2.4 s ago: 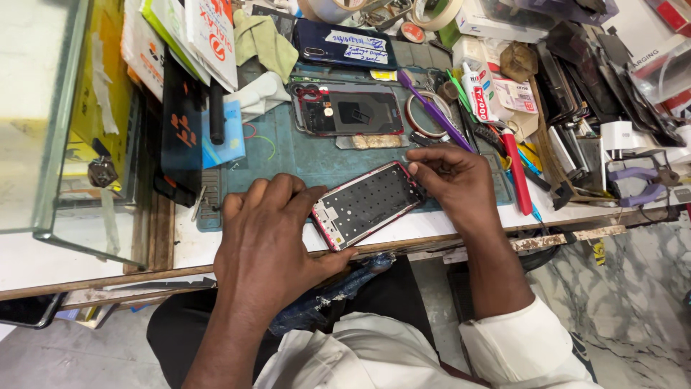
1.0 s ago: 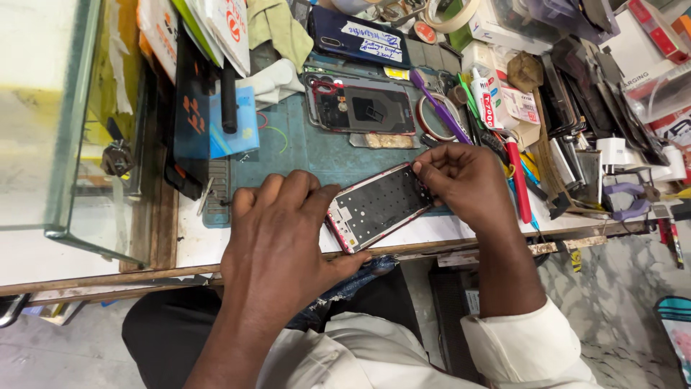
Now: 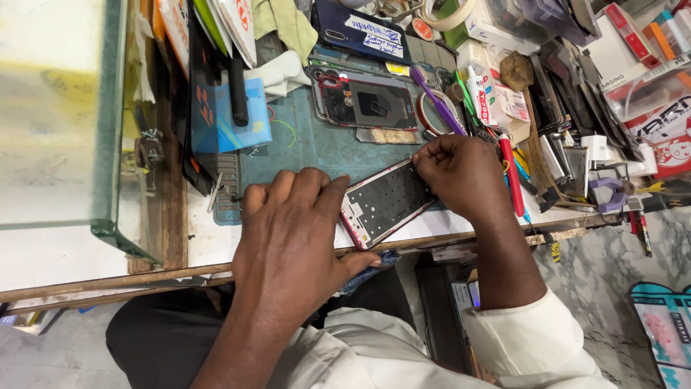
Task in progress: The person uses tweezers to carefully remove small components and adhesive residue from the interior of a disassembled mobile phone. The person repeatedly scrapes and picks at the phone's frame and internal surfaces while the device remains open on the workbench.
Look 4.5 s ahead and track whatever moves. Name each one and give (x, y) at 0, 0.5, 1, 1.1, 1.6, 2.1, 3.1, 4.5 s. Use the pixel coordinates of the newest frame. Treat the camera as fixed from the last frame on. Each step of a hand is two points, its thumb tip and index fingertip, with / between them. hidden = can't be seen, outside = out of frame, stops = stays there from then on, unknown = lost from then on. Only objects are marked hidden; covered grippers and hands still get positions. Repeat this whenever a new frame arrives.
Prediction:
red-edged phone frame: (391, 202) (396, 201) (395, 201) (394, 201) (396, 197) (393, 197) (382, 198) (364, 202)
left hand: (374, 269)/(341, 177) (382, 261)/(349, 185) (383, 261)/(350, 185) (381, 259)/(350, 185) (378, 259)/(348, 187) (378, 253)/(347, 188) (372, 251)/(336, 140) (348, 257)/(286, 217)
right hand: (420, 161)/(423, 159) (420, 159)/(425, 161) (416, 160)/(423, 160) (413, 162)/(420, 162) (415, 157)/(421, 159) (400, 163)/(408, 163) (375, 178)/(380, 175) (313, 200)/(316, 192)

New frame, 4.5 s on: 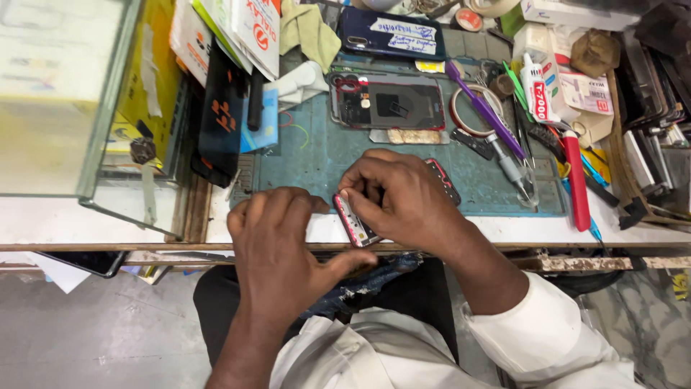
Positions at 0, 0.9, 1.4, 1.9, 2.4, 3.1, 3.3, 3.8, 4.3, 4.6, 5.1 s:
left hand: (373, 255)/(317, 211) (379, 257)/(325, 212) (378, 257)/(320, 214) (377, 259)/(322, 214) (378, 258)/(323, 211) (377, 259)/(334, 193) (376, 256)/(338, 190) (376, 255)/(337, 191) (374, 254)/(339, 188) stops
right hand: (345, 197)/(349, 190) (352, 209)/(353, 199) (347, 201)/(354, 192) (349, 200)/(352, 192) (351, 209)/(352, 200) (352, 210)/(356, 201) (359, 219)/(357, 208) (362, 220)/(363, 210) (368, 222)/(368, 213) (368, 223)/(368, 213) (369, 231)/(370, 220)

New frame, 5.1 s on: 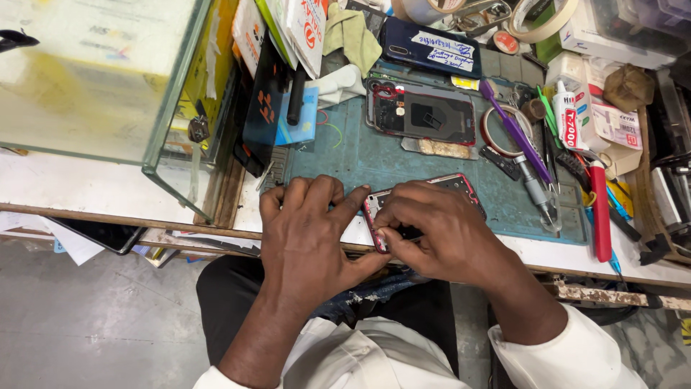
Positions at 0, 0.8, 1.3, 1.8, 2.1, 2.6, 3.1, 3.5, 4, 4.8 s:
red-edged phone frame: (423, 214) (422, 212) (420, 211) (421, 209) (420, 208) (420, 204) (430, 174) (418, 189) (411, 201) (408, 199)
left hand: (393, 256)/(363, 190) (390, 255)/(360, 189) (389, 254)/(359, 189) (392, 252)/(359, 187) (390, 252)/(359, 185) (392, 247)/(363, 179) (390, 204)/(392, 114) (380, 163)/(373, 120) (389, 184)/(383, 126) (397, 160)/(424, 138)
right hand: (384, 237)/(387, 227) (388, 248)/(391, 238) (388, 247)/(389, 238) (404, 253)/(402, 247) (409, 245)/(408, 239) (464, 190)/(467, 185) (462, 183)/(461, 179) (446, 216)/(443, 212) (439, 240)/(434, 237) (468, 224)/(466, 219)

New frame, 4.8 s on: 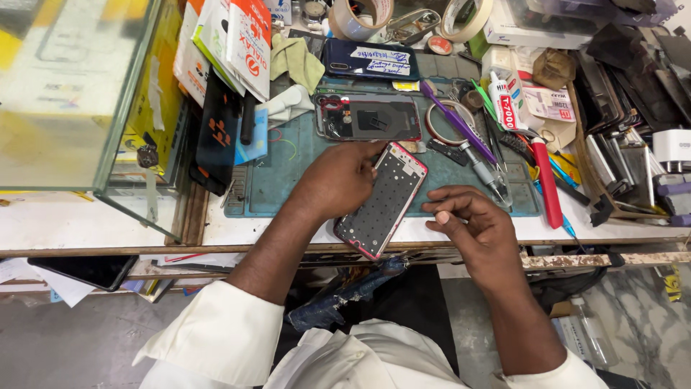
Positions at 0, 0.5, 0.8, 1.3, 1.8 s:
left hand: (365, 166)/(387, 141) (365, 176)/(367, 149) (382, 206)/(343, 153) (384, 265)/(334, 210) (391, 276)/(333, 213)
right hand: (440, 215)/(438, 211) (423, 213)/(421, 208) (418, 201)/(417, 196) (421, 178)/(423, 173) (427, 180)/(431, 176)

